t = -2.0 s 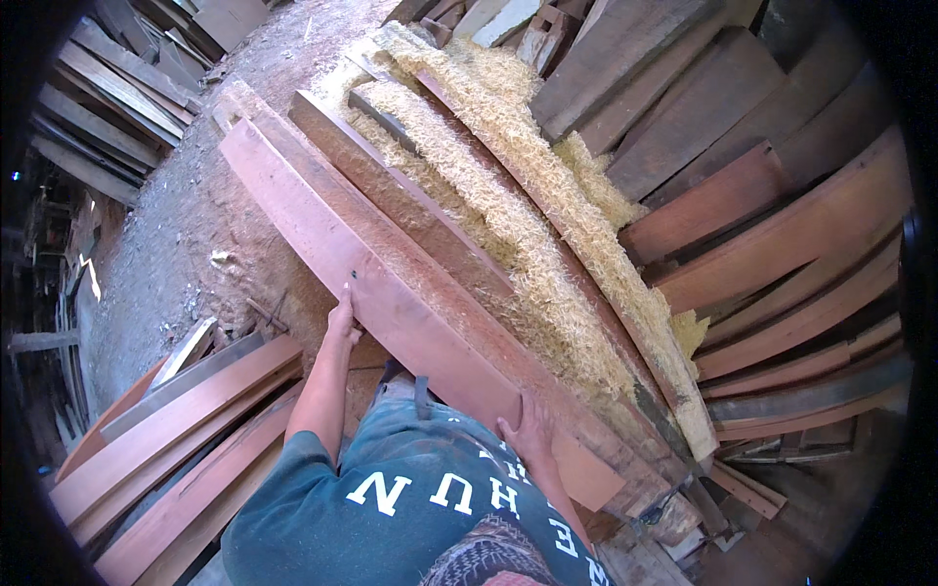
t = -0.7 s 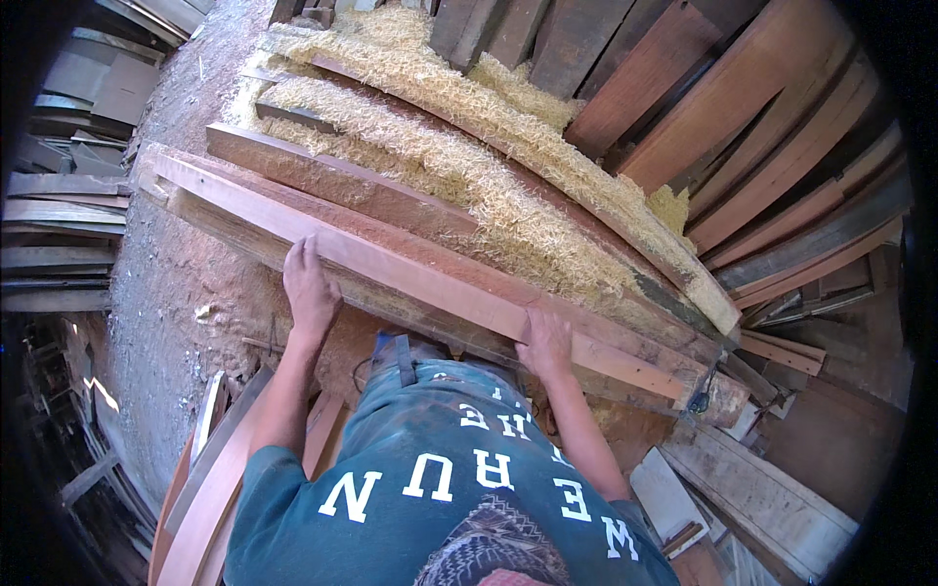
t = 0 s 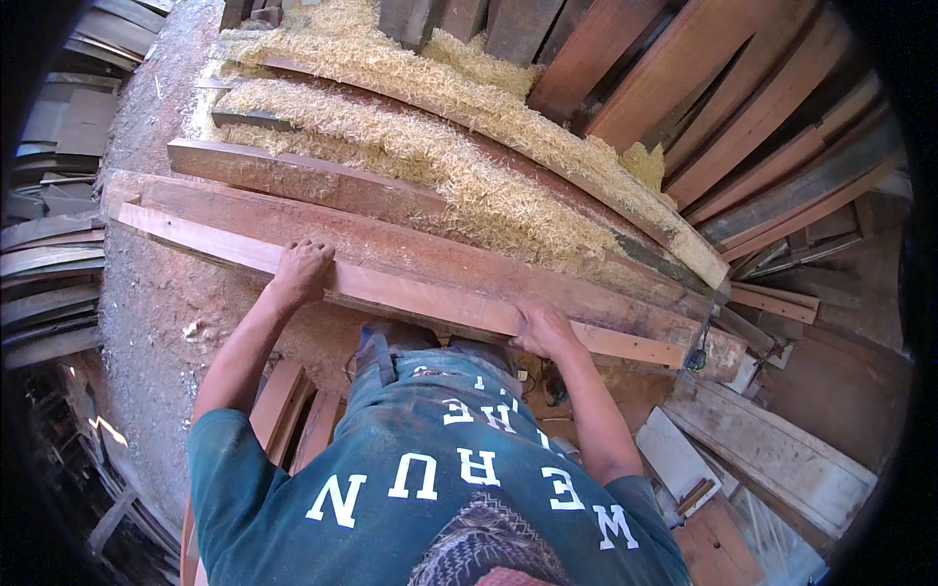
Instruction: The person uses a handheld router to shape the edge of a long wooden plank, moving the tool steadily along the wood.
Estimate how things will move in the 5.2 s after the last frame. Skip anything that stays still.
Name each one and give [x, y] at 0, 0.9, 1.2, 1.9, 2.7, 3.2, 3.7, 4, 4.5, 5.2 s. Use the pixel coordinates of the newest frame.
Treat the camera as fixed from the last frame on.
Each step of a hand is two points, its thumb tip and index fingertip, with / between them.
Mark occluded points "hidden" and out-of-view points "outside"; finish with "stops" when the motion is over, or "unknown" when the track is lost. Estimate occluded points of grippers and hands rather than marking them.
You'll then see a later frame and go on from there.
long reddish wooden plank: [407, 296] [409, 271] [417, 258] [424, 264] [506, 282] [566, 287] stops
blue corded handheld router: hidden hidden hidden hidden [572, 390] [572, 390] [547, 383] [561, 391] [587, 382] [458, 386]
left hand: [313, 280]/[323, 259] [364, 263]/[344, 217] [373, 237]/[351, 205] [366, 269]/[401, 227] [528, 303]/[558, 271] [624, 334]/[641, 306] [632, 345]/[644, 310] [627, 342]/[641, 309] [621, 339]/[636, 310] [380, 379]/[367, 360]
right hand: [515, 340]/[516, 309] [510, 304]/[526, 258] [512, 292]/[527, 248] [521, 316]/[513, 259] [493, 396]/[492, 387] [542, 406]/[541, 406] [534, 392]/[529, 390] [551, 400]/[545, 400] [584, 389]/[582, 388] [472, 435]/[471, 410]

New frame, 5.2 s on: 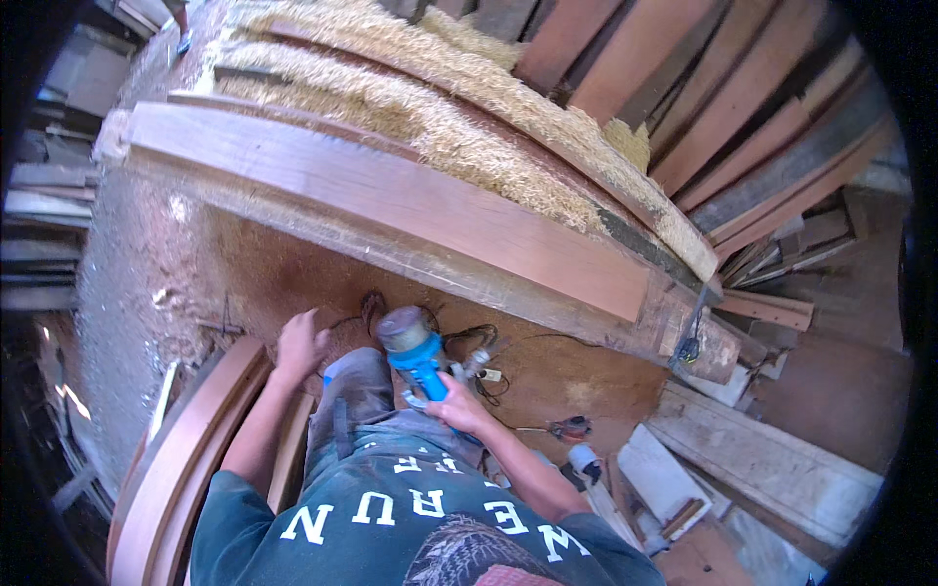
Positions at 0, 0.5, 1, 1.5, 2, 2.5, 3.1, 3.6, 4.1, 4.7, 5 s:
long reddish wooden plank: [403, 198] [403, 198] [403, 198] [403, 198] [403, 198] [257, 130] [180, 128] stops
blue corded handheld router: [416, 352] [212, 352] [216, 153] [282, 74] [214, 82] [274, 85] [211, 96] [183, 81] [168, 82] [150, 88] [144, 89]
left hand: [329, 334]/[318, 311] [335, 377]/[335, 368] [311, 330]/[306, 328] [270, 280]/[267, 266] [187, 179]/[186, 183] [174, 133]/[167, 150] [172, 142]/[167, 157] stops
right hand: [426, 407]/[428, 380] [246, 419]/[232, 382] [226, 277]/[213, 224] [292, 119]/[287, 102] [209, 107]/[208, 96] [247, 111]/[247, 102] [206, 107]/[208, 102] [185, 99]/[181, 93] [174, 96]/[170, 91] [162, 101]/[160, 98] [158, 100]/[156, 97]

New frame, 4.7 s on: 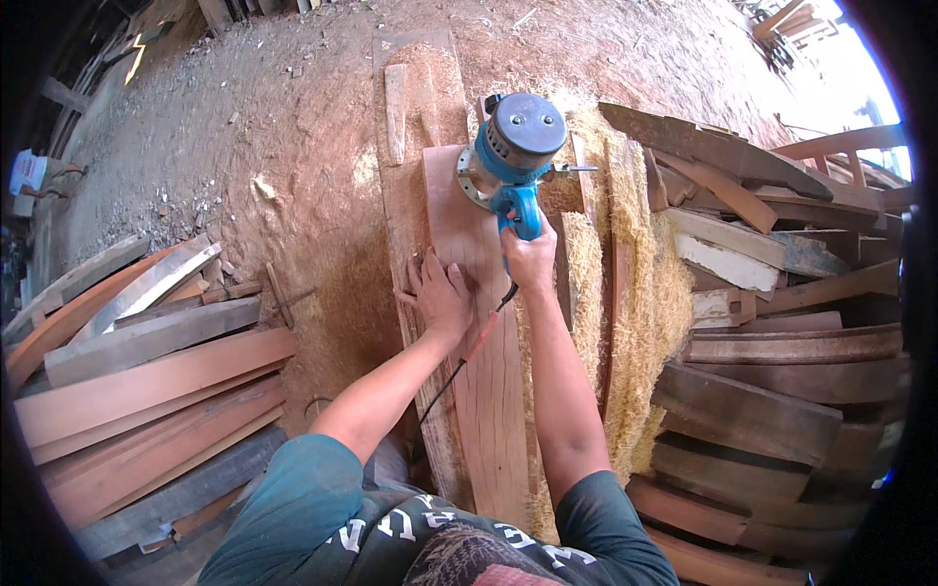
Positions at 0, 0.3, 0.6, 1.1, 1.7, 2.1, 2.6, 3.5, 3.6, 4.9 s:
blue corded handheld router: [513, 151] [511, 140] [507, 132] [507, 124] [506, 110] [527, 347] [527, 279] [510, 175] [509, 172] [523, 441]
right hand: [507, 229]/[509, 218] [505, 217]/[508, 204] [502, 204]/[505, 188] [501, 190]/[502, 178] [498, 176]/[502, 163] [518, 413]/[524, 392] [516, 353]/[523, 347] [504, 254]/[505, 233] [504, 250]/[505, 228] [518, 500]/[521, 486]

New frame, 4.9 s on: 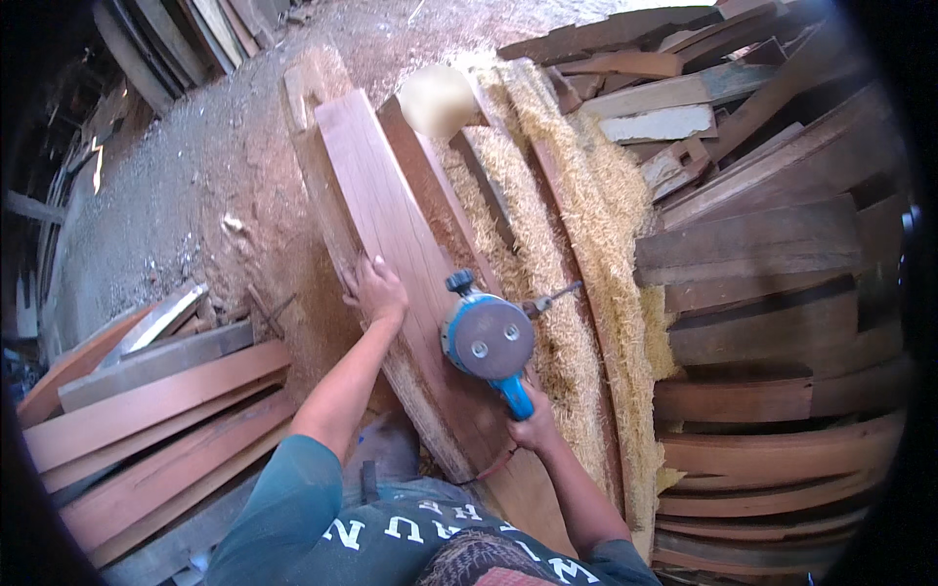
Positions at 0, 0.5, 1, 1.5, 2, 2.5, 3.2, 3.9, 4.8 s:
blue corded handheld router: [487, 340] [449, 250] [431, 204] [425, 160] [393, 108] [521, 381] [454, 263] [435, 215] [519, 384]
left hand: [379, 260]/[363, 258] [383, 262]/[369, 260] [385, 264]/[370, 257] [397, 261]/[379, 255] [399, 263]/[381, 256] [384, 260]/[366, 254] [381, 260]/[365, 254] [386, 258]/[369, 250] [412, 331]/[400, 322]
right hand: [506, 414]/[504, 396] [466, 324]/[466, 302] [446, 278]/[446, 266] [437, 229]/[436, 219] [413, 165]/[411, 151] [527, 446]/[531, 438] [472, 339]/[474, 323] [449, 282]/[453, 265] [527, 445]/[529, 433]

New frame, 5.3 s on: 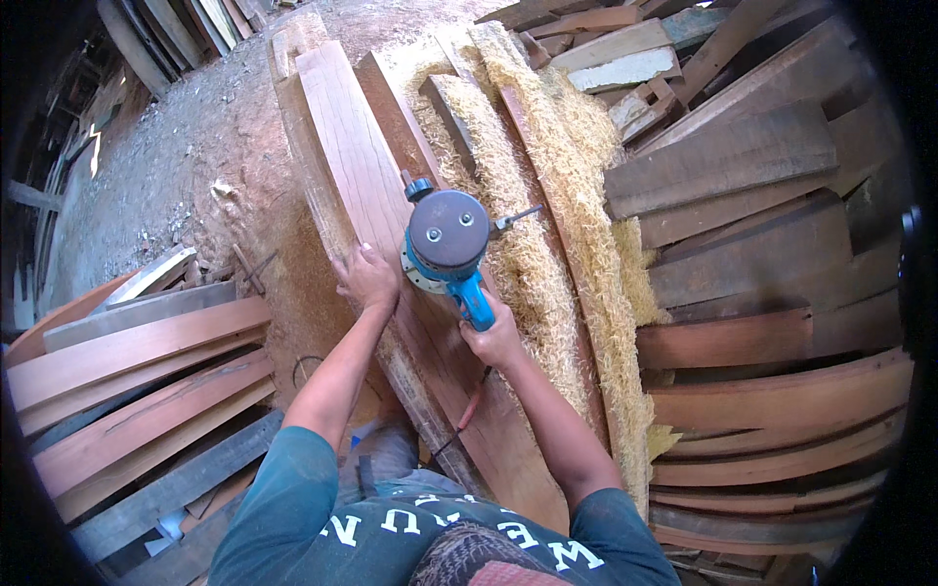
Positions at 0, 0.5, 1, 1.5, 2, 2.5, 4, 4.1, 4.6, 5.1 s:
blue corded handheld router: [447, 245] [411, 168] [442, 255] [495, 362] [465, 293] [412, 177] [493, 332] [476, 301] [481, 320] [545, 446]
left hand: [368, 247]/[354, 243] [373, 249]/[360, 237] [364, 248]/[350, 239] [360, 244]/[350, 240] [359, 246]/[349, 240] [370, 239]/[361, 232] [395, 288]/[374, 280] stops
right hand: [463, 322]/[464, 305] [428, 237]/[427, 222] [463, 336]/[460, 306] [514, 433]/[513, 413] [482, 372]/[483, 347] [424, 238]/[428, 220] [504, 412]/[506, 391] [489, 385]/[489, 358] [500, 405]/[498, 370] [551, 501]/[547, 481]

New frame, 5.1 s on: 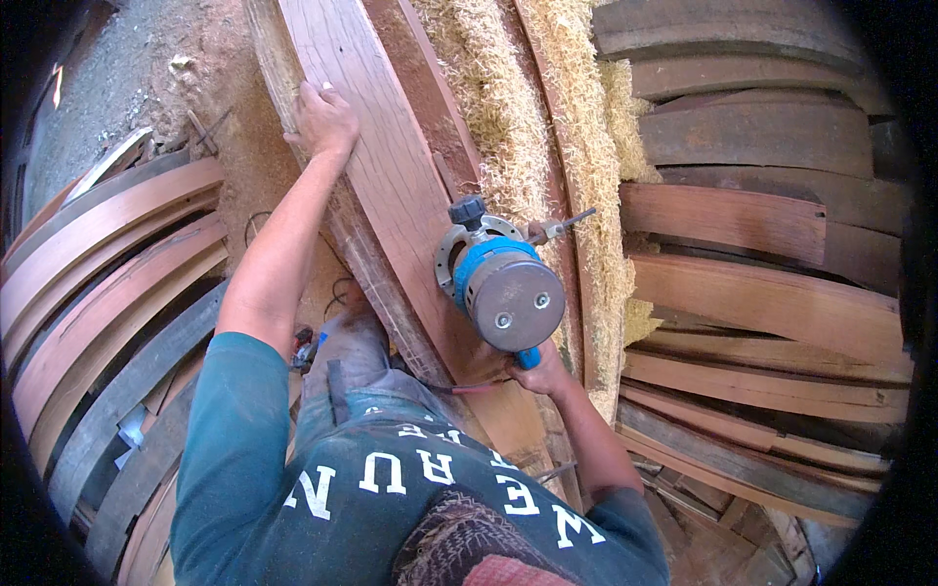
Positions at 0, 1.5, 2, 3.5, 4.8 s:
blue corded handheld router: [503, 290] [416, 107] [459, 182] [430, 108] outside
left hand: [327, 88]/[311, 86] [322, 88]/[313, 93] [328, 90]/[312, 89] [357, 53]/[350, 12] outside
right hand: [508, 366]/[503, 338] [437, 223]/[432, 180] [465, 283]/[471, 262] [431, 209]/[433, 181] [348, 18]/[353, 7]

